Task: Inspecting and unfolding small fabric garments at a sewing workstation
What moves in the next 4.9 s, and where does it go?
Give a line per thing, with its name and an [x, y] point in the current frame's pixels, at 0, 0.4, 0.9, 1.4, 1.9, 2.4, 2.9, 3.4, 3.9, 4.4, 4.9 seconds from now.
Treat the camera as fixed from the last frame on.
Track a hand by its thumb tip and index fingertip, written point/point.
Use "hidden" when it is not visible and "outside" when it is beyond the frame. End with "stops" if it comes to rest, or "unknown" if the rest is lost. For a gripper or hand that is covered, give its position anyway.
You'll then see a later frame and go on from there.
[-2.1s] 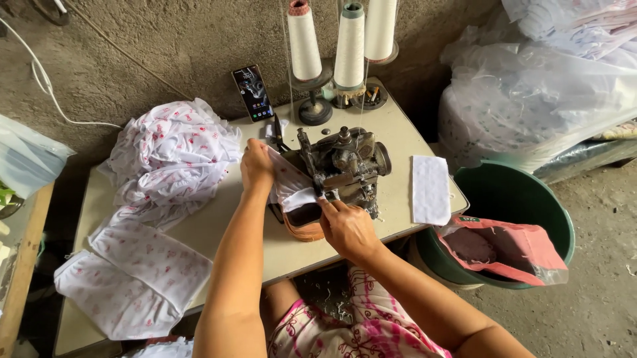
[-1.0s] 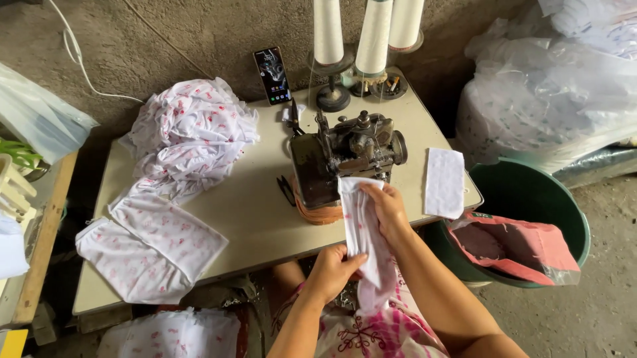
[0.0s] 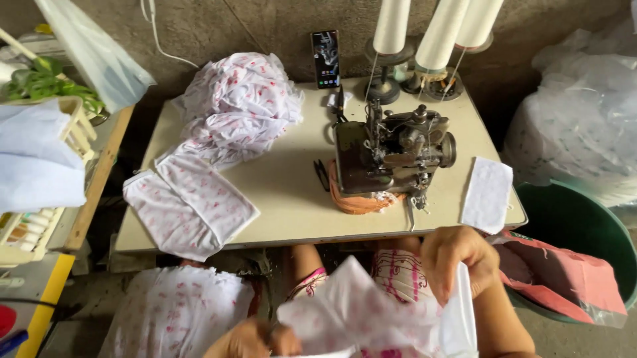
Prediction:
white pink-print underwear: [373, 316] [300, 309] [240, 329] [19, 208] [151, 214] [224, 277] stops
white pink-print underwear: hidden hidden hidden hidden hidden hidden [235, 127] [233, 127] [252, 142] [376, 292] [373, 276]
right hand: [458, 288]/[438, 283] [362, 275]/[337, 308] [323, 298]/[310, 294] [158, 130]/[151, 123] [245, 211]/[245, 203] [289, 260]/[282, 233] [323, 249]/[316, 229] [330, 250]/[320, 230] [321, 222]/[332, 189] [394, 258]/[392, 240] [423, 220]/[420, 210]

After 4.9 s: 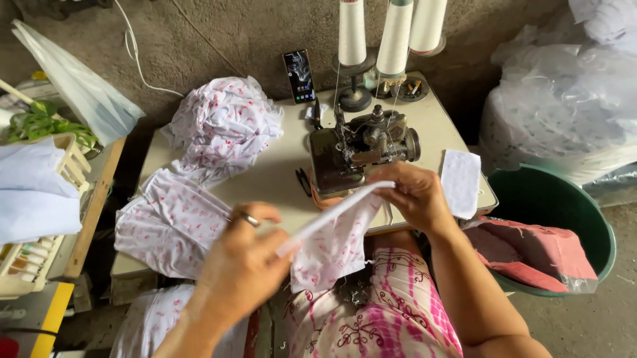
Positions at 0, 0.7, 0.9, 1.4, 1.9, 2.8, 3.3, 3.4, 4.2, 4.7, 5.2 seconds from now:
white pink-print underwear: [330, 239] [347, 245] [341, 239] [329, 249] [308, 227] [339, 249] [296, 249] [289, 250] [297, 232] [343, 226] [359, 236]
left hand: [295, 248]/[288, 241] [346, 207]/[332, 202] [341, 205]/[341, 199] [326, 217]/[333, 217] [309, 190]/[315, 192] [256, 215]/[251, 202] [307, 216]/[308, 206] [296, 211]/[296, 202] [263, 191]/[258, 183] [338, 161]/[336, 160] [350, 194]/[352, 170]
right hand: [373, 190]/[369, 182] [343, 197]/[354, 184] [341, 197]/[350, 189] [344, 206]/[350, 205] [362, 236]/[360, 221] [449, 238]/[444, 246] [320, 262]/[325, 250] [313, 265]/[317, 253] [333, 252]/[333, 246] [358, 256]/[356, 245] [372, 264]/[372, 264]

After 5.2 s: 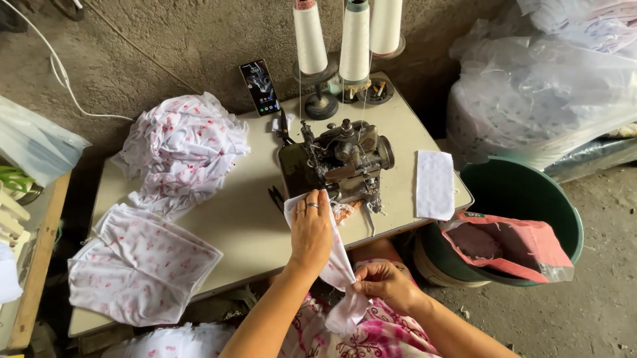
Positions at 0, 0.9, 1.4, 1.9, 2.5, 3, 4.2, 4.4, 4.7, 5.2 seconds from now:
white pink-print underwear: [336, 259] [334, 253] [329, 243] [329, 235] [319, 216] [321, 228] [314, 218] [315, 216] stops
left hand: [323, 215]/[322, 190] [330, 204]/[327, 193] [329, 209]/[328, 201] [328, 206]/[318, 194] [320, 205]/[309, 200] [312, 284]/[308, 285] [349, 282]/[345, 277] [356, 285]/[349, 272] [359, 287]/[344, 272] [342, 240]/[371, 240]
right hand: [353, 286]/[353, 287] [349, 270]/[348, 269] [335, 247]/[336, 251] [332, 222]/[334, 224] [345, 244]/[346, 252] [371, 276]/[369, 271] [365, 277]/[364, 274] [366, 283]/[362, 277] [370, 285]/[366, 285] [384, 266]/[394, 263]

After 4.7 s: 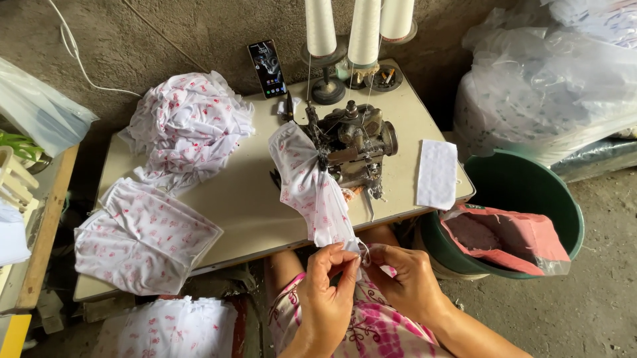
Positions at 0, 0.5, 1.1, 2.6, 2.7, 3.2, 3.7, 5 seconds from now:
white pink-print underwear: [315, 193] [315, 191] [314, 190] [300, 171] [303, 169] [305, 172] [303, 170] [349, 233]
left hand: [354, 263]/[340, 247] [341, 220]/[369, 222] [293, 179]/[288, 171] [333, 197]/[328, 188] [334, 198]/[329, 184] [317, 174]/[320, 172] [296, 139]/[290, 140] [334, 237]/[333, 237]
right hand: [365, 263]/[362, 262] [380, 246]/[390, 244] [357, 260]/[362, 261] [337, 237]/[337, 236] [337, 232]/[339, 229] [333, 205]/[342, 195] [333, 191]/[326, 185] [352, 183]/[349, 185]

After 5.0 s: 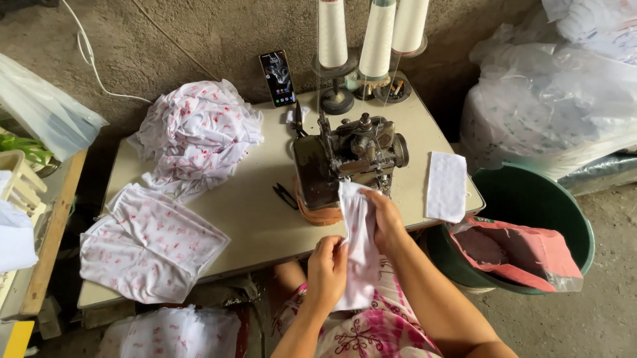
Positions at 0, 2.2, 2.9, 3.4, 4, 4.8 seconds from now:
white pink-print underwear: [358, 242] [160, 298] [132, 251] [152, 260] stops
white pink-print underwear: hidden hidden hidden [178, 179] [181, 142] [328, 301]
left hand: [343, 245]/[342, 245] [131, 313]/[137, 301] [140, 303]/[137, 305] [196, 199]/[193, 191] [150, 104]/[150, 116] [351, 292]/[312, 255]
right hand: [361, 192]/[357, 194] [203, 207]/[209, 216] [215, 236]/[214, 232] [266, 290]/[262, 276] [382, 314]/[342, 298] [335, 285]/[328, 266]

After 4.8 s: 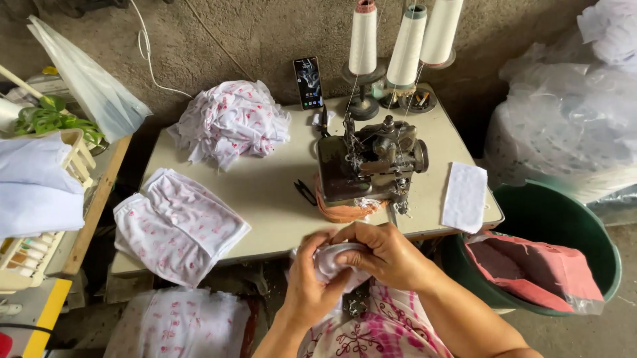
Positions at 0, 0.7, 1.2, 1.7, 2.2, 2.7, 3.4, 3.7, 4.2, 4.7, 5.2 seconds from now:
white pink-print underwear: [333, 271] [352, 266] [350, 264] [377, 261] [355, 265] [353, 231] [334, 246] [320, 234] [324, 233] [349, 233] [362, 246]
left hand: [356, 273]/[324, 233] [314, 247]/[314, 238] [286, 216]/[288, 219] [359, 242]/[355, 243] [303, 240]/[307, 236] [382, 318]/[367, 302] [346, 200]/[338, 196] [324, 183]/[324, 186] [309, 175]/[305, 176] [350, 174]/[352, 171] [354, 205]/[357, 181]
right hand: [342, 260]/[337, 245] [390, 227]/[381, 212] [369, 234]/[363, 198] [368, 236]/[357, 203] [377, 237]/[368, 229] [356, 193]/[358, 193] [332, 238]/[344, 226] [339, 240]/[342, 237] [354, 243]/[354, 241] [363, 266]/[360, 268] [374, 280]/[375, 280]

